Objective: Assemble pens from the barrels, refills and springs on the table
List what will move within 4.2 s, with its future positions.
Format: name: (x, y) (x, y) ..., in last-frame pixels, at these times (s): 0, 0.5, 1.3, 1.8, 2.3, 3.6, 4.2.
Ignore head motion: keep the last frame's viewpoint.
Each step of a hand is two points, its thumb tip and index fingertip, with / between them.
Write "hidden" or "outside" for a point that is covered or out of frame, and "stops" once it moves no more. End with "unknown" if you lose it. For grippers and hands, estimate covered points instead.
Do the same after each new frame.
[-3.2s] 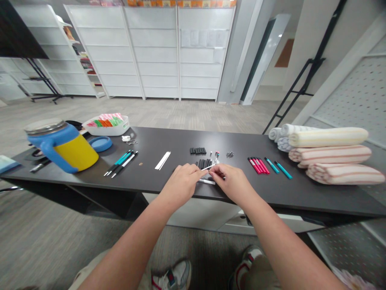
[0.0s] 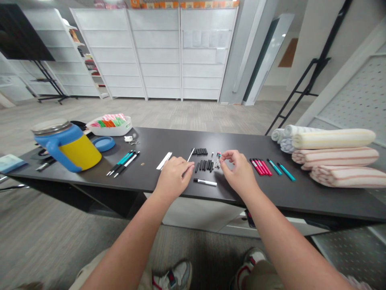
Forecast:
thin white ink refill: (191, 155) (188, 155) (189, 156) (190, 156) (192, 157) (201, 163) (203, 167)
left hand: (193, 168)/(196, 166) (190, 167)/(193, 167) (191, 167)/(193, 167) (191, 168)/(193, 168) (192, 169)/(195, 168) (198, 179)/(203, 174) (202, 183)/(204, 180)
right hand: (222, 162)/(222, 158) (218, 165)/(216, 162) (216, 165)/(214, 163) (215, 167)/(212, 167) (214, 169)/(212, 171) (217, 177)/(215, 180) (218, 175)/(217, 176)

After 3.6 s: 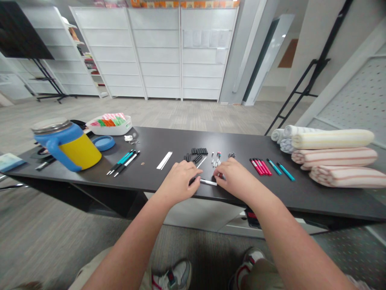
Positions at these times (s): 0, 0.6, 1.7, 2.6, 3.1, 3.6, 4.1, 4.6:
white pen barrel with black end: (206, 182) (207, 181) (207, 169) (206, 168) (208, 174) (207, 169) stops
thin white ink refill: (201, 163) (203, 167) (201, 160) (202, 159) (209, 161) (237, 155) (237, 156) (224, 161)
right hand: (218, 177)/(215, 179) (219, 175)/(217, 176) (223, 158)/(218, 159) (223, 161)/(216, 157) (209, 171)/(201, 164) (233, 158)/(231, 155) (231, 160)/(247, 161) (219, 165)/(221, 160)

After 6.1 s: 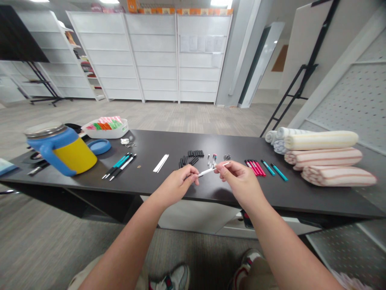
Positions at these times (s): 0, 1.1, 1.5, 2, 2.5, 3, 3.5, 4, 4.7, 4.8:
white pen barrel with black end: (203, 173) (199, 177) (194, 168) (189, 166) (178, 161) (164, 156) stops
thin white ink refill: (220, 167) (202, 159) (196, 156) (188, 150) (174, 144) (163, 144) (167, 145) stops
left hand: (196, 176)/(198, 178) (201, 181)/(202, 180) (196, 174)/(197, 174) (191, 167)/(194, 168) (179, 160)/(183, 160) (166, 159)/(169, 163) (167, 160)/(172, 162) stops
right hand: (218, 167)/(215, 172) (208, 174)/(207, 176) (216, 167)/(215, 167) (231, 165)/(231, 158) (228, 164)/(227, 156) (216, 165)/(212, 160) (184, 180)/(179, 169) (178, 176)/(179, 170) (181, 176)/(183, 175) (181, 175)/(183, 175)

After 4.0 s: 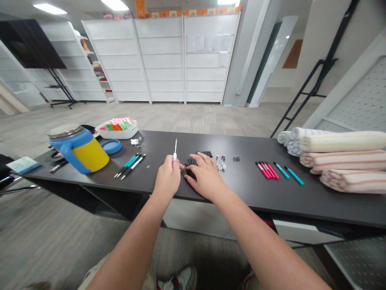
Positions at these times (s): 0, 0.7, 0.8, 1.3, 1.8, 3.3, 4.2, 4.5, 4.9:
white pen barrel with black end: (175, 157) (175, 157) (175, 157) (187, 161) (188, 162) (176, 156) (189, 162) (197, 167) (198, 169)
thin white ink refill: (176, 147) (177, 147) (177, 147) (193, 156) (196, 158) (177, 147) (196, 157) (206, 166) (206, 168)
small metal spring: hidden hidden hidden (204, 154) (206, 153) (177, 142) (199, 154) (211, 165) (211, 168)
slim black pen front tube: hidden hidden hidden hidden hidden (192, 169) (212, 162) (223, 168) (225, 169)
left hand: (176, 161)/(180, 163) (176, 161)/(180, 163) (176, 162)/(180, 163) (183, 167)/(186, 169) (185, 167)/(188, 169) (176, 160)/(181, 160) (188, 166)/(191, 168) (193, 171)/(196, 169) (194, 173)/(197, 170)
right hand: (187, 176)/(187, 171) (189, 177)/(191, 176) (189, 175)/(191, 176) (206, 157)/(204, 155) (211, 155)/(208, 152) (191, 173)/(191, 171) (217, 169)/(217, 167) (230, 174)/(227, 169) (231, 174)/(227, 170)

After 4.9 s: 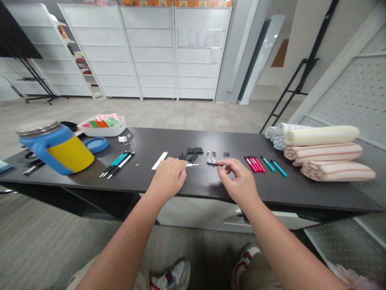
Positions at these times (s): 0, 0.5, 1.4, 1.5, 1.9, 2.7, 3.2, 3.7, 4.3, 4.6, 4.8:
white pen barrel with black end: (188, 165) (193, 170) (196, 172) (196, 172) (197, 174) (192, 172) (190, 175) (193, 177) stops
slim black pen front tube: (214, 164) (205, 171) (212, 175) (213, 176) (214, 178) (212, 174) (211, 178) stops
left hand: (184, 170)/(187, 167) (188, 174)/(193, 170) (189, 175)/(197, 169) (189, 175)/(197, 170) (191, 177)/(198, 172) (191, 175)/(193, 172) (194, 178)/(194, 175) (196, 179)/(198, 177) (197, 176)/(198, 177) (195, 175)/(198, 175) (194, 176)/(199, 175)
right hand: (220, 169)/(217, 165) (211, 174)/(207, 171) (207, 177)/(206, 176) (207, 177)/(207, 175) (205, 179)/(207, 180) (207, 177)/(204, 175) (206, 180)/(207, 178) (205, 181)/(206, 182) (205, 180)/(204, 182) (206, 180)/(203, 177) (207, 178)/(206, 182)

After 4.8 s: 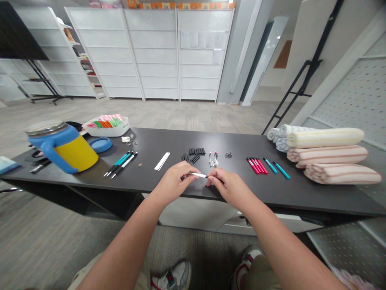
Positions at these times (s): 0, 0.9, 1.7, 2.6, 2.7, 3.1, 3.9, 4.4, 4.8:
white pen barrel with black end: (196, 174) (196, 173) (200, 176) (201, 178) (202, 178) (201, 179) (200, 178) (201, 178) (186, 163)
slim black pen front tube: (212, 178) (213, 177) (212, 179) (210, 180) (210, 180) (209, 181) (210, 181) (210, 181) (187, 154)
left hand: (196, 176)/(201, 176) (198, 176)/(201, 174) (200, 179)/(203, 176) (201, 180)/(204, 176) (201, 180)/(204, 177) (200, 180)/(200, 182) (197, 179)/(199, 180) (197, 178)/(200, 178) (187, 167)/(188, 159)
right hand: (210, 178)/(208, 182) (209, 180)/(208, 181) (209, 181)/(208, 182) (208, 182)/(207, 183) (208, 182)/(207, 183) (205, 183)/(206, 185) (206, 182)/(207, 185) (205, 181)/(206, 184) (219, 154)/(218, 152)

